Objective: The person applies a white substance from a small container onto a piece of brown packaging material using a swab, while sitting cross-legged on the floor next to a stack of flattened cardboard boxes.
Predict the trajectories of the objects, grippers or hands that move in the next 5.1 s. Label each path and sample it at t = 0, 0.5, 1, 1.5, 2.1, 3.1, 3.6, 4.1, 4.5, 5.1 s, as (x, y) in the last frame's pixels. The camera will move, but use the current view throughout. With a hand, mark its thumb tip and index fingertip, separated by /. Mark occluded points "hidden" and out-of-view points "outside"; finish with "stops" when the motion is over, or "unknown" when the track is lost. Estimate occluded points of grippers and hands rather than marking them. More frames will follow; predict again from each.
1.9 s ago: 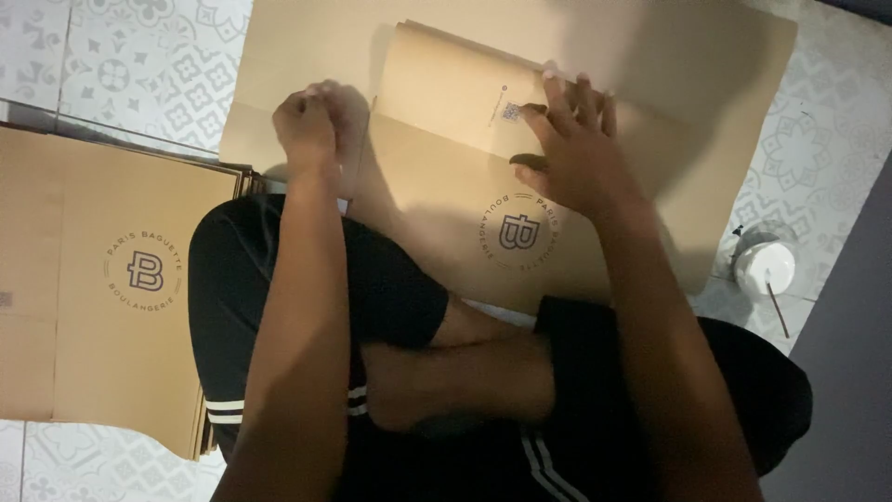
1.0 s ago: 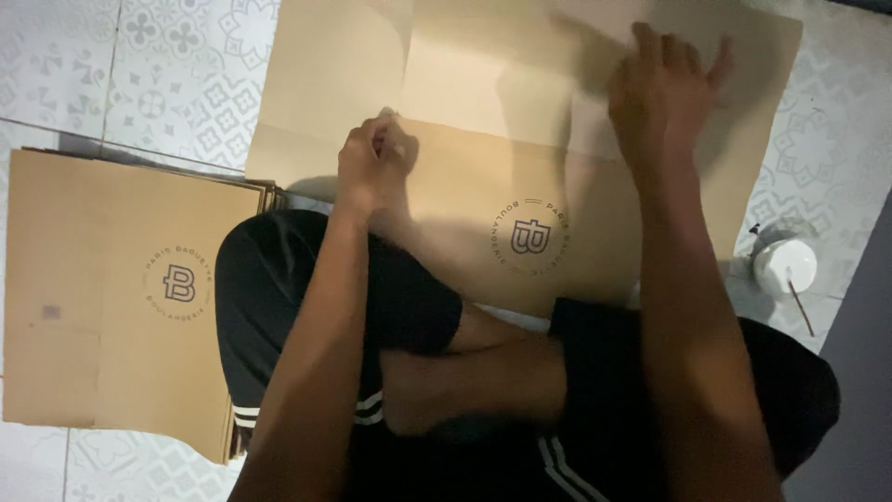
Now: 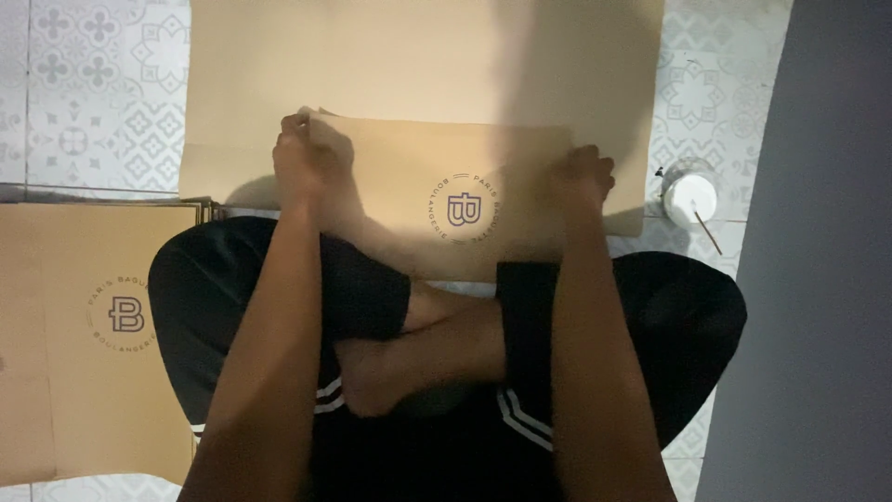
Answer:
brown paper bag with Paris Baguette logo: (446, 142) (431, 130) (430, 125) (422, 123) (423, 110) stops
left hand: (322, 143)/(308, 114) (299, 129)/(293, 116) (310, 125)/(294, 115) (291, 117)/(287, 117) (299, 121)/(281, 123) (302, 115)/(303, 127) (298, 116)/(292, 117) (324, 119)/(297, 105) (407, 155)/(377, 105) (410, 155)/(383, 105)
right hand: (564, 162)/(579, 163) (552, 147)/(570, 148) (545, 165)/(555, 155) (553, 139)/(570, 144) (551, 138)/(560, 140) (559, 103)/(561, 102) (574, 104)/(559, 105) (567, 110)/(554, 113) (562, 115)/(549, 114) (560, 115)/(550, 113)

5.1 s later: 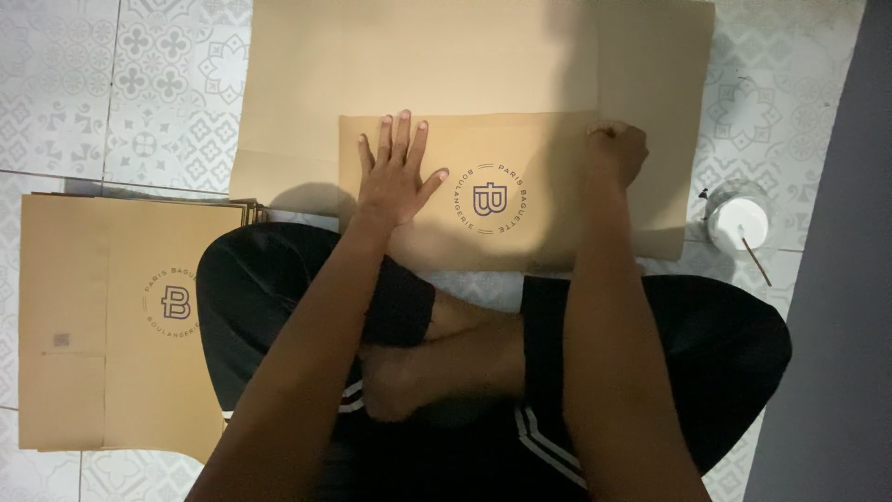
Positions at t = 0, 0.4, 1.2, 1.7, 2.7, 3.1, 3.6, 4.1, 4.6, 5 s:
left hand: (448, 172)/(425, 123) (454, 180)/(426, 124) (468, 193)/(437, 123) (467, 186)/(433, 120) (464, 179)/(422, 115) (483, 239)/(472, 181) (468, 258)/(469, 195) (454, 221)/(447, 186) (375, 169)/(326, 151) (365, 156)/(335, 157)
right hand: (603, 136)/(592, 134) (609, 134)/(599, 135) (470, 252)/(465, 250) (588, 259)/(604, 243) (493, 271)/(506, 255) (481, 246)/(491, 248) (570, 259)/(582, 251) (627, 223)/(624, 232) (530, 217)/(569, 178) (565, 190)/(587, 182)

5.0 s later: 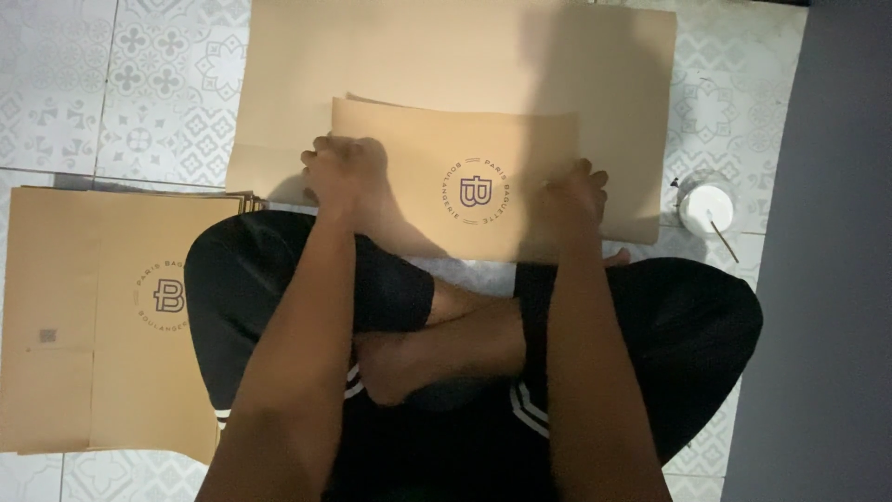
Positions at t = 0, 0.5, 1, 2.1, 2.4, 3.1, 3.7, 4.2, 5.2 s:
brown paper bag with Paris Baguette logo: (454, 134) (456, 132) (453, 135) (448, 142) (444, 142) (438, 145) (436, 147) (448, 152) (461, 154)
left hand: (366, 152)/(338, 152) (356, 149)/(348, 161) (347, 154)/(338, 166) (457, 183)/(451, 136) (461, 187)/(454, 138) (459, 185)/(448, 136) (459, 183)/(446, 137) (332, 76)/(302, 54) (374, 39)/(347, 29)
right hand: (557, 181)/(576, 175) (554, 190)/(568, 191) (571, 136)/(562, 145) (574, 149)/(572, 144) (513, 87)/(525, 59) (462, 74)/(473, 12) (473, 63)/(471, 4) (567, 57)/(591, 55) (557, 68)/(582, 50)

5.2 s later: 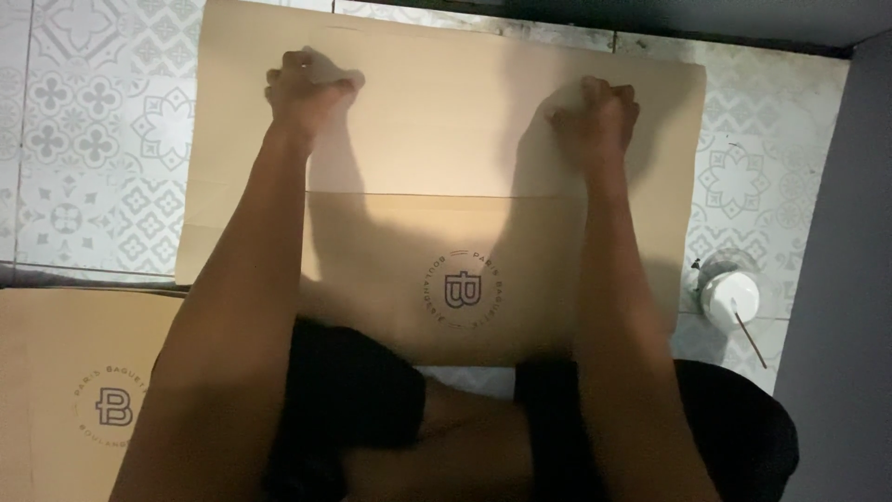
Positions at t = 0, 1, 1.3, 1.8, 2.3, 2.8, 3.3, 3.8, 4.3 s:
brown paper bag with Paris Baguette logo: (446, 206) (441, 205) (433, 201) (431, 199) (430, 196) (434, 218) (435, 193) (434, 207) (434, 225)
left hand: (342, 81)/(310, 64) (298, 107)/(282, 114) (289, 115)/(285, 106) (296, 117)/(287, 106) (325, 157)/(281, 119) (402, 195)/(361, 131) (405, 191)/(353, 121) (405, 190)/(349, 122) (369, 171)/(355, 127)
right hand: (554, 113)/(582, 92) (595, 119)/(602, 113) (599, 98)/(619, 40) (543, 76)/(540, 27) (492, 79)/(472, 74) (456, 156)/(439, 115) (481, 61)/(466, 42) (505, 86)/(481, 77) (444, 182)/(457, 134)

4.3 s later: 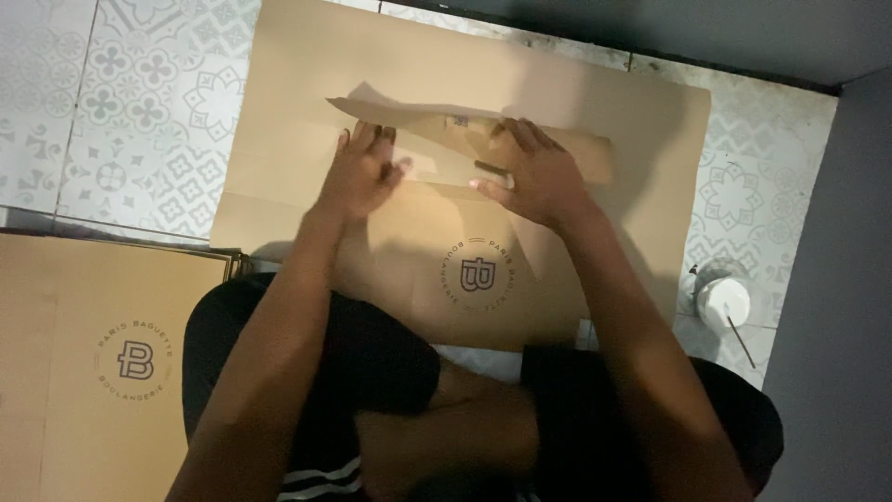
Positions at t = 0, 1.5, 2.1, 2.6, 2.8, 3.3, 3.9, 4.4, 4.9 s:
brown paper bag with Paris Baguette logo: (463, 223) (471, 239) (471, 237) (468, 237) (469, 236) (470, 235) (470, 238) (466, 236) (458, 236)
left hand: (405, 168)/(395, 126) (467, 219)/(437, 162) (464, 215)/(426, 164) (442, 175)/(435, 130) (445, 177)/(433, 130) (429, 161)/(387, 114) (419, 156)/(385, 109) (444, 198)/(437, 147) (443, 191)/(435, 146)
right hand: (479, 182)/(494, 139) (471, 200)/(453, 158) (465, 201)/(447, 162) (465, 203)/(448, 164) (466, 204)/(449, 165) (472, 198)/(453, 165) (471, 199)/(454, 168) (414, 188)/(424, 142) (447, 185)/(478, 140)

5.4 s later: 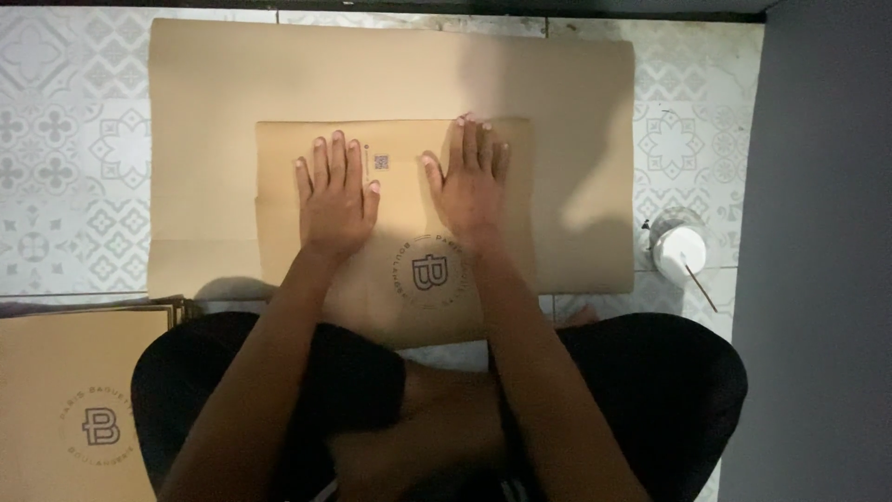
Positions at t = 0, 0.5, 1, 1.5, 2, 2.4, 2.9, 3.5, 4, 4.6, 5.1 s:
brown paper bag with Paris Baguette logo: (397, 231) (396, 231) (400, 233) (398, 240) (396, 246) (396, 242) (394, 242) (391, 245) (391, 242) (392, 235) (425, 172)
left hand: (375, 188)/(355, 144) (377, 186)/(357, 144) (375, 187)/(356, 144) (379, 183)/(362, 137) (313, 167)/(270, 136) (307, 167)/(261, 135) (312, 164)/(262, 134) (312, 163)/(261, 133) (309, 161)/(259, 130) (343, 230)/(333, 185) (365, 245)/(362, 226)
right hand: (423, 159)/(458, 122) (470, 148)/(507, 118) (477, 144)/(515, 119) (391, 182)/(400, 139) (388, 184)/(402, 143) (325, 180)/(325, 138) (357, 182)/(378, 133) (460, 160)/(494, 127) (481, 169)/(512, 148) (381, 281)/(412, 232) (437, 207)/(466, 180)

